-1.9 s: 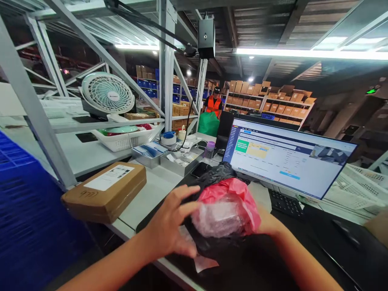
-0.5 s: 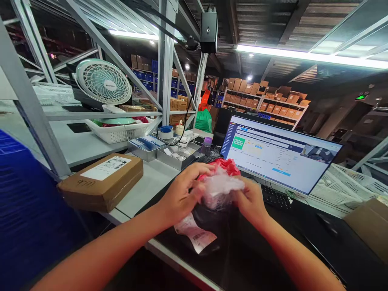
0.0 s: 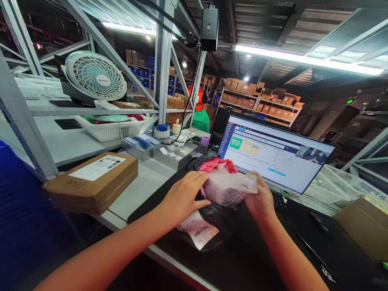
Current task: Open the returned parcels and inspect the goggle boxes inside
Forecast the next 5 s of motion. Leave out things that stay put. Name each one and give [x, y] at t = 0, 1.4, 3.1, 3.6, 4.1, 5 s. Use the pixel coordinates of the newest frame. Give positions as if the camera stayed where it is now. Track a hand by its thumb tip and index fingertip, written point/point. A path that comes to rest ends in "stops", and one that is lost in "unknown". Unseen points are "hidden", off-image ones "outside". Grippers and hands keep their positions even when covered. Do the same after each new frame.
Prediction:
black and pink parcel bag with bubble wrap: [217, 190] [225, 197] [210, 208] hidden hidden [140, 171]
silver goggle box: [227, 188] [232, 196] [232, 196] [303, 164] [234, 152] [224, 171]
left hand: [207, 202]/[210, 180] [215, 168]/[215, 174] [207, 211]/[212, 196] unknown
right hand: [248, 182]/[251, 178] [260, 218]/[256, 222] [245, 201]/[232, 161] [330, 189]/[317, 177] [256, 170]/[247, 163] [239, 174]/[226, 170]

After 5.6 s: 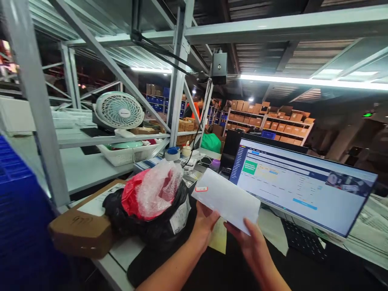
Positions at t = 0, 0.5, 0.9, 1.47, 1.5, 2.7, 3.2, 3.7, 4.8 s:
silver goggle box: [227, 200] [220, 204] [216, 194] [211, 137] [213, 136] [213, 142] [212, 135] hidden [212, 162]
left hand: [216, 211]/[207, 192] [209, 212]/[202, 196] [205, 206]/[198, 195] [219, 224]/[217, 210] [219, 223]/[217, 210] unknown
right hand: [247, 216]/[246, 203] [235, 228]/[249, 200] [225, 215]/[238, 186] [225, 145]/[229, 143] [226, 146]/[227, 146] [218, 130]/[202, 128] [192, 145]/[198, 148] unknown

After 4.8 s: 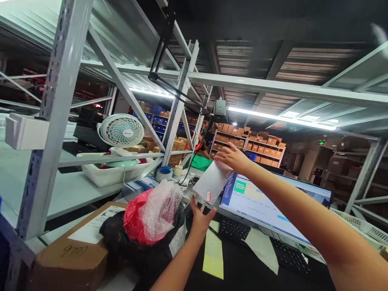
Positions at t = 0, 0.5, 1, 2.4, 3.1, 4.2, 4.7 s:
silver goggle box: [212, 183] [216, 178] [218, 172] [267, 245] [267, 287] [246, 250] [245, 245]
left hand: [215, 212]/[195, 202] [204, 187]/[199, 181] unknown
right hand: [227, 162]/[213, 160] [227, 165]/[221, 154] [228, 167]/[228, 179] [279, 263]/[293, 241] outside/[281, 253] unknown

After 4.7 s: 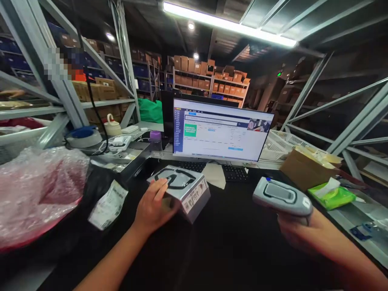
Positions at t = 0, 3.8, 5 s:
silver goggle box: [182, 191] [156, 187] [170, 197]
gray barcode scanner: [285, 202] [321, 220] [321, 220]
left hand: [178, 201]/[169, 184] [144, 186]/[152, 179] [152, 190]/[171, 190]
right hand: [277, 219]/[272, 212] [273, 184]/[273, 177] [194, 211]/[189, 208]

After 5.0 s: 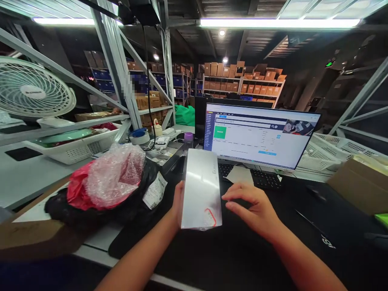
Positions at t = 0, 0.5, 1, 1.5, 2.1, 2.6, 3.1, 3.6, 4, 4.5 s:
silver goggle box: [201, 190] [205, 198] [206, 197] [204, 196] [205, 196] [202, 188] [202, 189] [202, 192] [204, 194] [205, 196]
left hand: [187, 182]/[202, 184] [189, 183]/[193, 187] [190, 184]/[195, 187] [189, 183]/[191, 187] [191, 184]/[195, 188] [188, 180]/[195, 182] [190, 181]/[197, 184] [190, 182]/[198, 186] [191, 182]/[202, 187] [192, 182]/[205, 191]
right hand: [225, 205]/[221, 201] [217, 232]/[214, 225] [219, 221]/[216, 224] [218, 222]/[219, 223] [220, 217]/[220, 222] [222, 209]/[217, 203] [219, 209]/[214, 208] [220, 206]/[216, 209] [218, 209]/[215, 209] [220, 211]/[217, 212]

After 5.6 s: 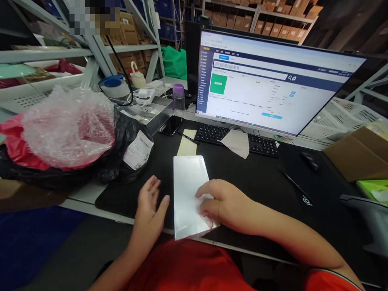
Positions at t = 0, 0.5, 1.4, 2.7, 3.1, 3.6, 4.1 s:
silver goggle box: [193, 196] [186, 197] [184, 196] [188, 197] [188, 196] [189, 196] [190, 193]
left hand: [170, 193]/[155, 175] [191, 275]/[198, 214] [188, 263]/[196, 217] [189, 249]/[197, 217] [190, 250]/[197, 217] [194, 236]/[201, 227] [197, 238]/[203, 234]
right hand: [202, 205]/[197, 203] [199, 215]/[191, 211] [201, 217]/[196, 223] [218, 229]/[214, 238] [227, 237]/[224, 243] [215, 232]/[207, 228] [220, 241]/[213, 234]

